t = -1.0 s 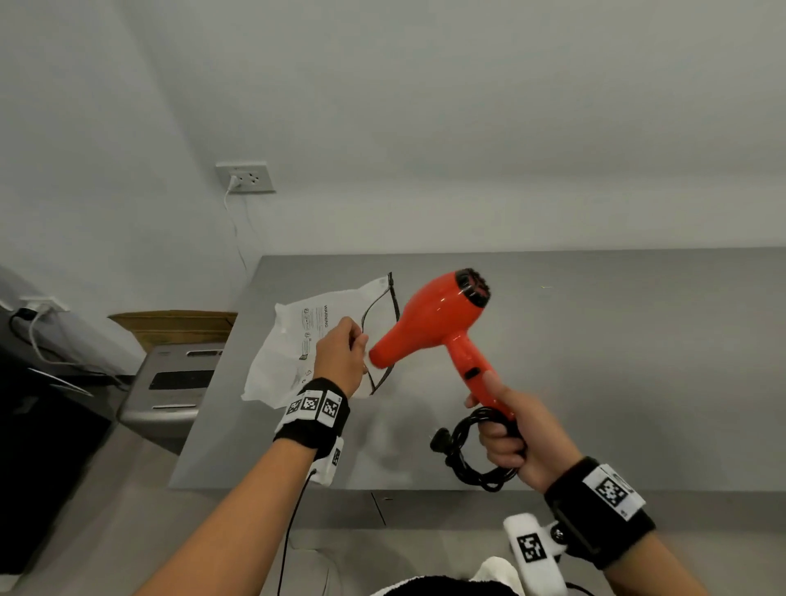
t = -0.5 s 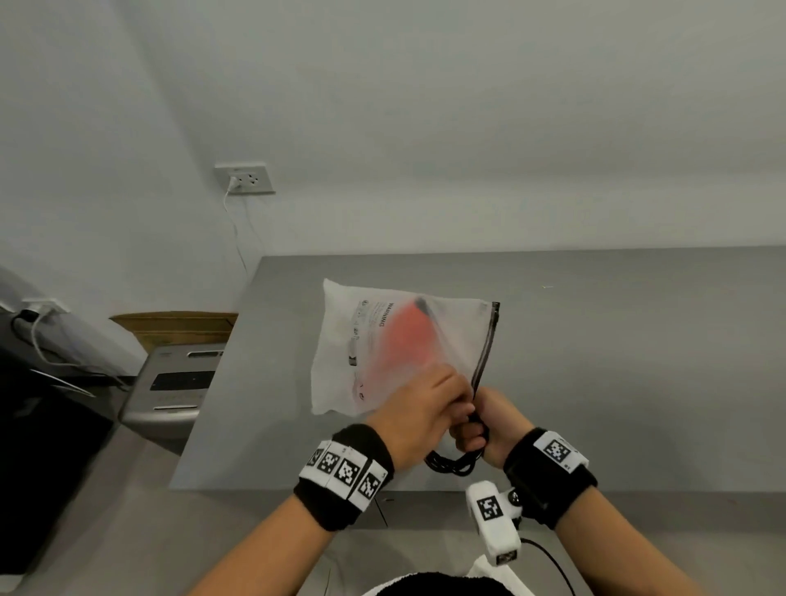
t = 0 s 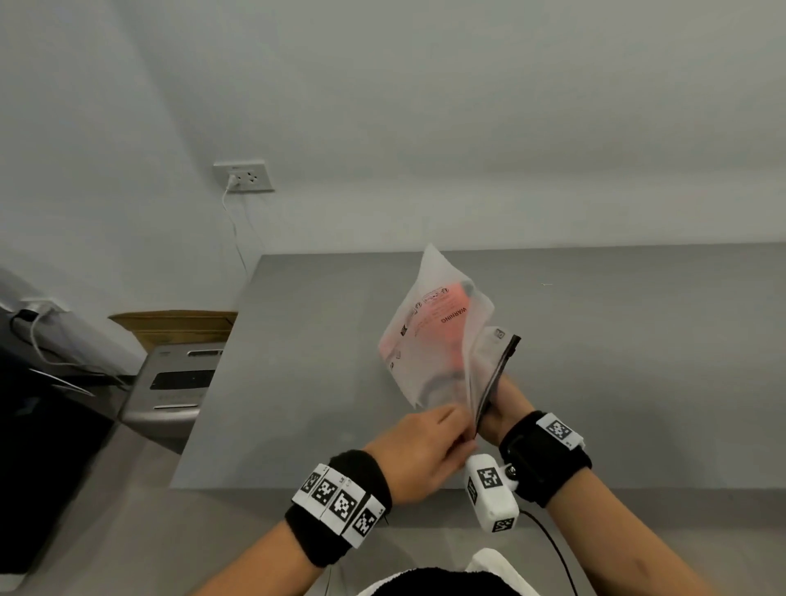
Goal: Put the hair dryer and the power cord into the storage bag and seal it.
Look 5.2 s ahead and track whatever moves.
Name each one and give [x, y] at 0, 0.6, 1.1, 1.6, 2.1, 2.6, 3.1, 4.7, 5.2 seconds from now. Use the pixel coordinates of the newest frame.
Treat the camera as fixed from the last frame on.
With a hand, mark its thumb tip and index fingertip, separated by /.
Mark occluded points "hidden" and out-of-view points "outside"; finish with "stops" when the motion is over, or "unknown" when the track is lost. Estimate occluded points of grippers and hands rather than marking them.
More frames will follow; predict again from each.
red hair dryer with black power cord: [438, 329] [383, 328] [389, 380] [385, 399] [374, 404] [379, 394] [369, 394] hidden hidden
translucent zip storage bag: [442, 342] [431, 376] [412, 346] [400, 375] [373, 388] [392, 362] [362, 373] hidden hidden
left hand: [475, 443]/[464, 439] [467, 306]/[469, 316] [344, 262]/[355, 274] [335, 301]/[346, 308] [318, 308]/[330, 313] [302, 294]/[315, 299] [313, 304]/[325, 307] unknown
right hand: [462, 353]/[440, 362] [458, 367]/[462, 389] [498, 315]/[500, 325] [396, 301]/[399, 288] [343, 309]/[359, 319] [491, 333]/[507, 347] [380, 371]/[375, 355] unknown

